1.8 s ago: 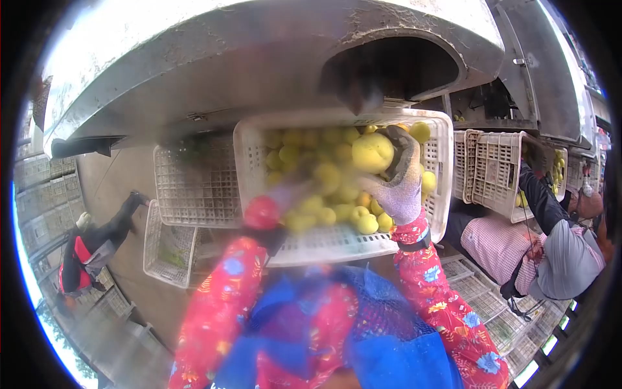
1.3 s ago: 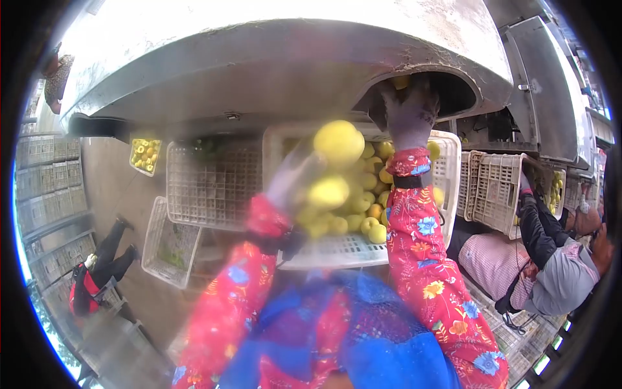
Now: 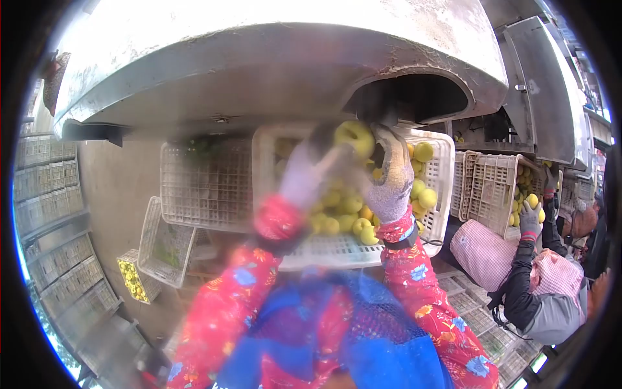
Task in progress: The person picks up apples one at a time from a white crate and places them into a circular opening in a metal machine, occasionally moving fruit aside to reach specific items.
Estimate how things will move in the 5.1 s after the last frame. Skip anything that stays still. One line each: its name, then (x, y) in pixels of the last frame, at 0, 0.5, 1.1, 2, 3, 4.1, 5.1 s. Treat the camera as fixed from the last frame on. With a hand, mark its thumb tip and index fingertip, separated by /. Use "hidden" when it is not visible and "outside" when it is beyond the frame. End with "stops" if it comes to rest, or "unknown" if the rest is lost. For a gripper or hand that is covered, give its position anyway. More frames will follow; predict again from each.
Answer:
yellow-green apple: hidden hidden (347, 197) (362, 102) hidden hidden hidden
left hand: (346, 148)/(337, 127) (334, 188)/(328, 179) (329, 195)/(339, 180) (328, 198)/(337, 182) (333, 190)/(341, 174) (334, 197)/(341, 182) (306, 206)/(309, 175)
right hand: (354, 165)/(377, 128) (374, 98)/(393, 85) (349, 207)/(347, 183) (358, 118)/(381, 97) (352, 111)/(389, 101) (373, 105)/(401, 88) (345, 216)/(360, 179)

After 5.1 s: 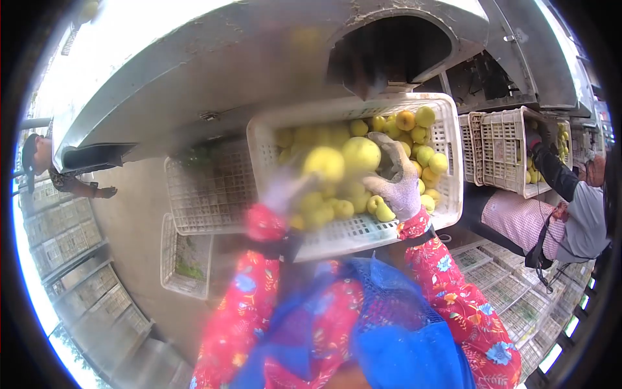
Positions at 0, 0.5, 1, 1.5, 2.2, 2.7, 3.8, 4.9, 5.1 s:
yellow-green apple: (361, 156) (368, 168) (366, 34) hidden hidden hidden hidden hidden hidden
yellow-green apple: (324, 165) (316, 161) (311, 123) (368, 89) hidden hidden hidden hidden hidden
yellow-green apple: hidden hidden hidden (332, 138) (362, 92) hidden hidden hidden hidden
yellow-green apple: hidden hidden hidden hidden hidden hidden hidden (319, 125) (350, 127)
left hand: (321, 177)/(319, 149) (306, 178)/(322, 143) (301, 135)/(311, 117) (328, 139)/(324, 112) (338, 103)/(341, 99) (337, 161)/(328, 147) (341, 178)/(332, 165) (342, 157)/(300, 98) (356, 160)/(323, 93)
right hand: (362, 178)/(371, 140) (358, 204)/(378, 146) (354, 61)/(384, 33) (348, 111)/(388, 70) (352, 119)/(386, 78) (373, 135)/(373, 127) (359, 174)/(364, 154) (359, 92)/(388, 52) (357, 155)/(367, 104)

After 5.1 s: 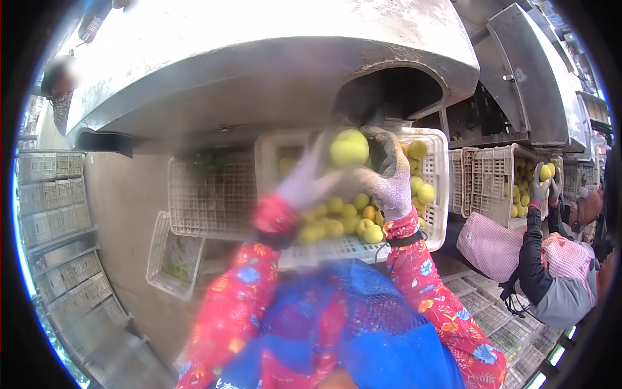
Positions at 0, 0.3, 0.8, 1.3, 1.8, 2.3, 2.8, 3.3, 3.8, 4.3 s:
yellow-green apple: (349, 149) (369, 104) hidden hidden hidden hidden hidden hidden hidden hidden
yellow-green apple: hidden (331, 151) (348, 136) hidden hidden hidden hidden hidden hidden hidden
yellow-green apple: hidden hidden hidden hidden hidden (377, 146) (365, 102) hidden hidden hidden
yellow-green apple: hidden hidden hidden hidden hidden (330, 163) (309, 172) (333, 141) (379, 105) hidden
yellow-green apple: hidden hidden hidden hidden hidden hidden hidden hidden (325, 145) (337, 141)
left hand: (351, 176)/(331, 119) (330, 149)/(330, 133) (339, 141)/(340, 125) (332, 164)/(328, 149) (325, 181)/(324, 167) (325, 171)/(324, 159) (301, 183)/(296, 164) (330, 149)/(334, 136) (319, 160)/(319, 137) (313, 135)/(328, 134)
right hand: (352, 170)/(364, 131) (368, 111)/(389, 97) (345, 154)/(367, 128) (386, 104)/(404, 93) (344, 173)/(355, 157) (364, 159)/(392, 137) (358, 111)/(385, 97) (341, 170)/(347, 128) (363, 117)/(397, 100) (347, 161)/(353, 113)

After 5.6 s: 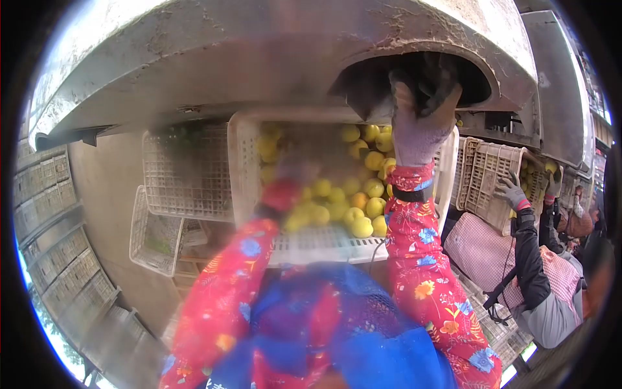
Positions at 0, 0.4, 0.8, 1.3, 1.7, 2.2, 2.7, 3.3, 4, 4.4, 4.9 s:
yellow-green apple: hidden hidden (365, 165) (381, 69) hidden hidden hidden hidden hidden hidden hidden
yellow-green apple: hidden hidden (325, 165) (320, 145) (361, 120) hidden hidden hidden hidden hidden hidden
yellow-green apple: hidden hidden hidden (316, 192) (332, 172) (334, 131) (367, 115) hidden hidden hidden hidden
yellow-green apple: hidden hidden hidden hidden hidden hidden hidden hidden (379, 155) (392, 99) hidden
left hand: (312, 168)/(307, 150) (320, 196)/(321, 177) (324, 172)/(325, 156) (323, 170)/(316, 128) (329, 138)/(336, 125) (332, 153)/(327, 111) (340, 124)/(340, 102) (290, 165)/(286, 148) (295, 157)/(289, 142) (310, 150)/(300, 131) (309, 205)/(326, 176)
right hand: (393, 83)/(426, 73) (357, 149)/(365, 143) (349, 187)/(382, 154) (380, 82)/(412, 64) (358, 149)/(399, 115) (370, 145)/(390, 101) (360, 132)/(401, 93) (368, 151)/(373, 138) (365, 179)/(397, 144) (371, 109)/(415, 89) (344, 218)/(365, 165)

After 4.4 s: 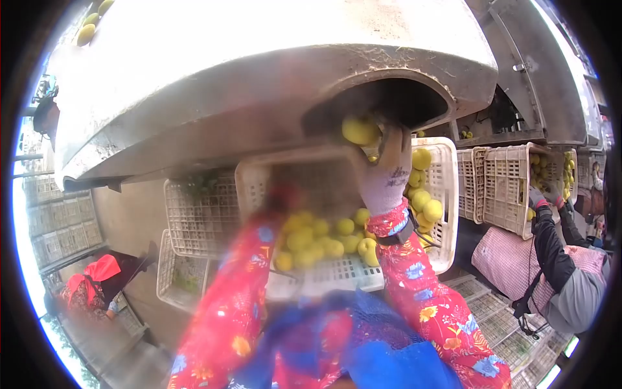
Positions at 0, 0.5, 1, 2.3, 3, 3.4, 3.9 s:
yellow-green apple: hidden (309, 218) (338, 216) hidden hidden hidden hidden
yellow apple: hidden (301, 251) (307, 249) (306, 184) hidden hidden hidden
yellow-green apple: hidden hidden hidden hidden (350, 190) (359, 185) (357, 139)
left hand: (309, 188)/(300, 172) (295, 234)/(315, 209) (302, 225)/(322, 207) (311, 208)/(297, 157) (320, 226)/(316, 216) (328, 226)/(324, 215) (328, 228)/(324, 213)
right hand: (345, 142)/(378, 114) (327, 243)/(334, 194) (339, 243)/(368, 205) (341, 190)/(367, 139) (365, 173)/(376, 151) (360, 195)/(362, 172) (343, 154)/(382, 124)

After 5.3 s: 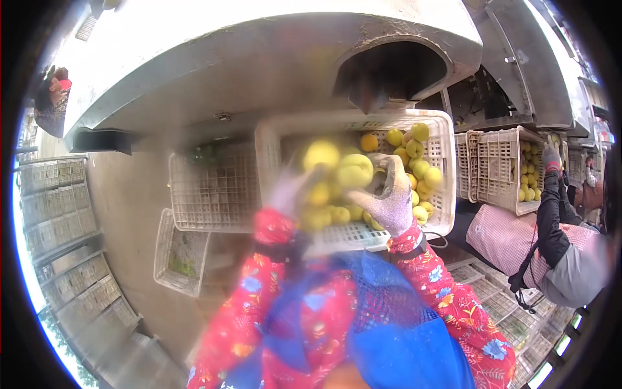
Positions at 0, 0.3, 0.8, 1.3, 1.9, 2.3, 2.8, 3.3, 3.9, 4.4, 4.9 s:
yellow-green apple: (355, 171) (368, 78) hidden hidden hidden hidden hidden hidden hidden hidden hidden
yellow-green apple: (321, 158) (324, 148) (343, 129) (373, 76) hidden hidden hidden hidden hidden hidden hidden
yellow-green apple: (317, 192) (304, 169) (315, 144) (321, 125) (347, 126) (374, 72) hidden hidden hidden hidden hidden
yellow apple: hidden hidden hidden (310, 161) (325, 166) (323, 121) (331, 113) (334, 125) (325, 141) (336, 113) hidden
yellow-green apple: hidden hidden hidden hidden hidden hidden (383, 92) (369, 93) (368, 82) hidden hidden
left hand: (325, 166)/(319, 148) (332, 169)/(306, 127) (340, 142)/(321, 116) (304, 141)/(312, 129) (337, 153)/(338, 130) (326, 132)/(322, 109) (319, 116)/(333, 99) (327, 132)/(332, 110) (311, 143)/(324, 138) (338, 127)/(328, 102) (325, 171)/(314, 158)
right hand: (350, 192)/(373, 160) (357, 85)/(389, 74) (346, 152)/(369, 120) (363, 86)/(387, 66) (343, 147)/(361, 102) (369, 82)/(390, 63) (359, 116)/(385, 87) (361, 107)/(390, 88) (355, 91)/(385, 76) (346, 127)/(358, 92) (369, 65)/(390, 51)

